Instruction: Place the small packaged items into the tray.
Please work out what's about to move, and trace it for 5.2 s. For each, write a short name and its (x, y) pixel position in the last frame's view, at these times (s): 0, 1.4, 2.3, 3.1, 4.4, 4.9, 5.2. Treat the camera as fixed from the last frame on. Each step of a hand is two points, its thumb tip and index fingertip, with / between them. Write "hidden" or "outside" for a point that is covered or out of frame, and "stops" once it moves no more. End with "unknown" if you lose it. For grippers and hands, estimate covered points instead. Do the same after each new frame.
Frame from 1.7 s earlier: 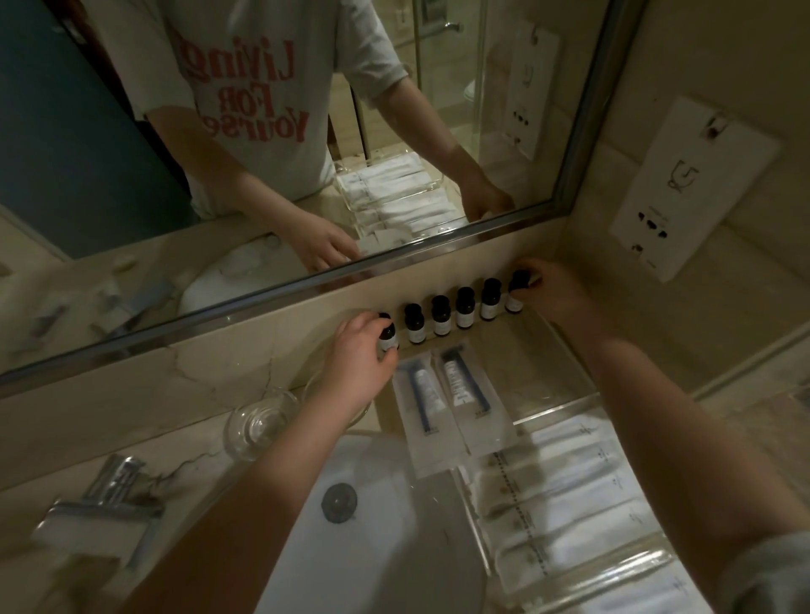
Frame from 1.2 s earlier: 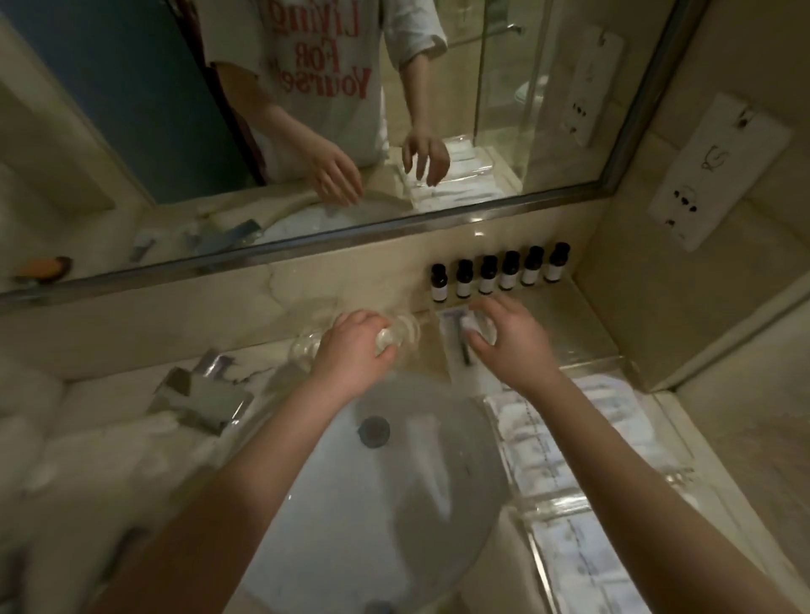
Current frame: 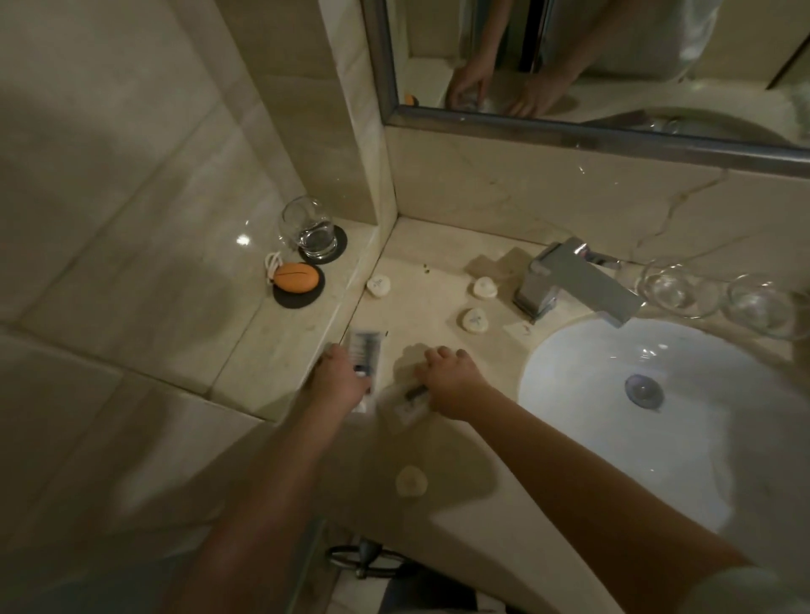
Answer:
translucent razor packet: (364, 367) outside outside outside outside outside outside
translucent razor packet: (411, 396) outside outside outside outside stops
left hand: (370, 378)/(345, 359) outside outside outside outside outside outside
right hand: (430, 388)/(424, 367) outside outside outside outside outside outside

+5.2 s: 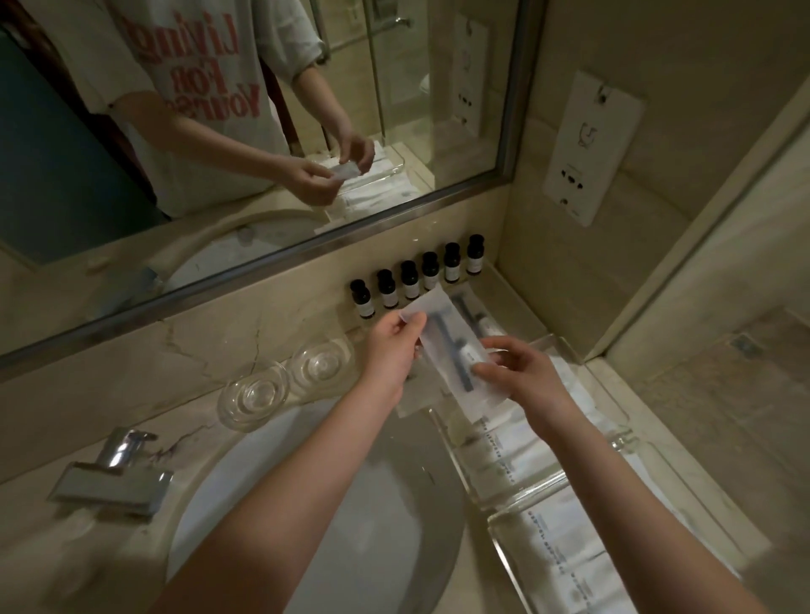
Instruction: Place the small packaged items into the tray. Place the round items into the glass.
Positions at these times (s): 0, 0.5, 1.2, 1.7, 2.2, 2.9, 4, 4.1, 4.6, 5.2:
translucent razor packet: (452, 352) (478, 323) stops
translucent razor packet: (471, 311) (511, 306) stops
small round white soap: hidden hidden outside outside outside outside (289, 381) (294, 368) (303, 364) (312, 359)
small round white soap: (71, 576) (71, 576) (71, 576) (71, 576) (71, 576) (53, 568) (348, 362) (345, 354) stops
left hand: (420, 315)/(428, 319) (442, 363)/(434, 337) (365, 401)/(351, 385) outside outside outside (297, 393)/(292, 366) (299, 379)/(294, 349) (315, 369)/(307, 321) (316, 368)/(305, 332)
right hand: (472, 369)/(476, 346) (518, 305)/(528, 298) (415, 376)/(415, 353) outside/(157, 591) (37, 612)/(51, 550) (18, 608)/(13, 570) (339, 371)/(333, 347) (340, 357)/(332, 339) (336, 352)/(332, 344) (334, 351)/(331, 337)

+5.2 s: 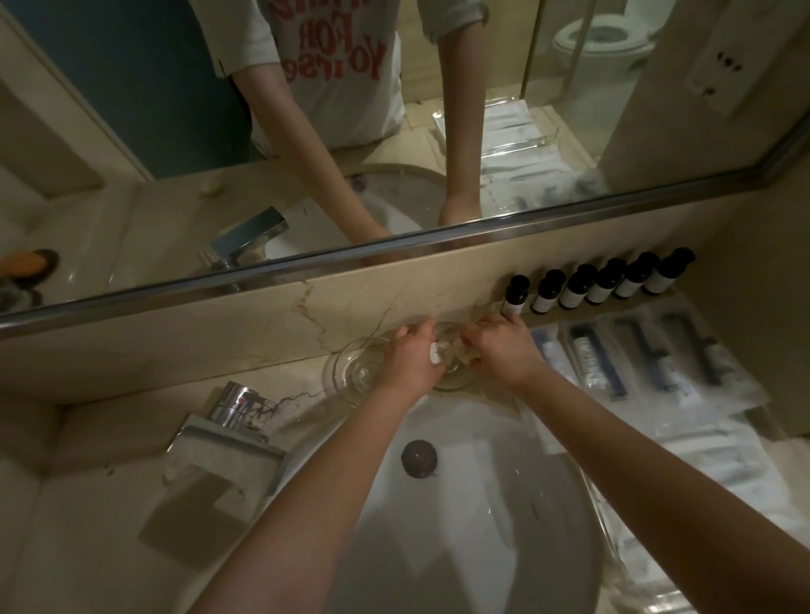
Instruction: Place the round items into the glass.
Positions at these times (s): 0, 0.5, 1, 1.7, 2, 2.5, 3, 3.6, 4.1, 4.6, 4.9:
small round white soap: (179, 463) (179, 463) (179, 463) (179, 463) (179, 463) (179, 463) (186, 468) (146, 573) (337, 486) (345, 389) (349, 358)
small round white soap: outside outside outside outside outside (198, 527) (205, 512) (275, 533) (421, 430) (391, 356) (387, 357)
left hand: (441, 363)/(432, 318) (409, 370)/(399, 337) (227, 587)/(219, 541) outside outside (154, 513)/(152, 461) (173, 484)/(186, 454) (161, 590)/(149, 546) (358, 504)/(342, 464) (353, 393)/(340, 372) (362, 364)/(352, 355)
right hand: (470, 352)/(464, 333) (457, 366)/(455, 337) (315, 584)/(306, 532) outside outside (165, 568)/(176, 524) (174, 549)/(180, 513) (247, 561)/(242, 543) (406, 451)/(422, 432) (382, 369)/(384, 355) (382, 366)/(386, 339)

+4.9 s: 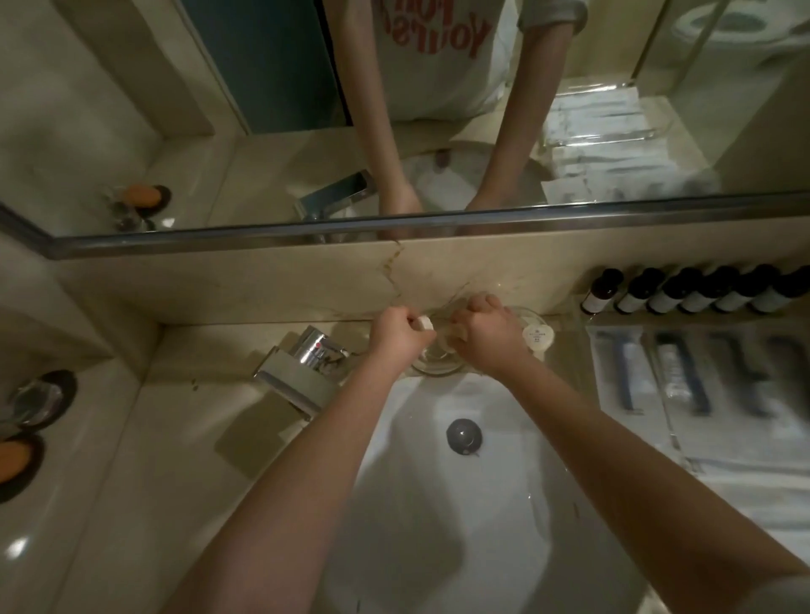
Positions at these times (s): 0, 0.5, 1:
small round white soap: (421, 325) (424, 338) (429, 341)
left hand: (433, 333)/(424, 323) (428, 349)/(415, 313) (424, 348)/(427, 319)
right hand: (450, 339)/(456, 314) (438, 354)/(448, 319) (448, 349)/(444, 323)

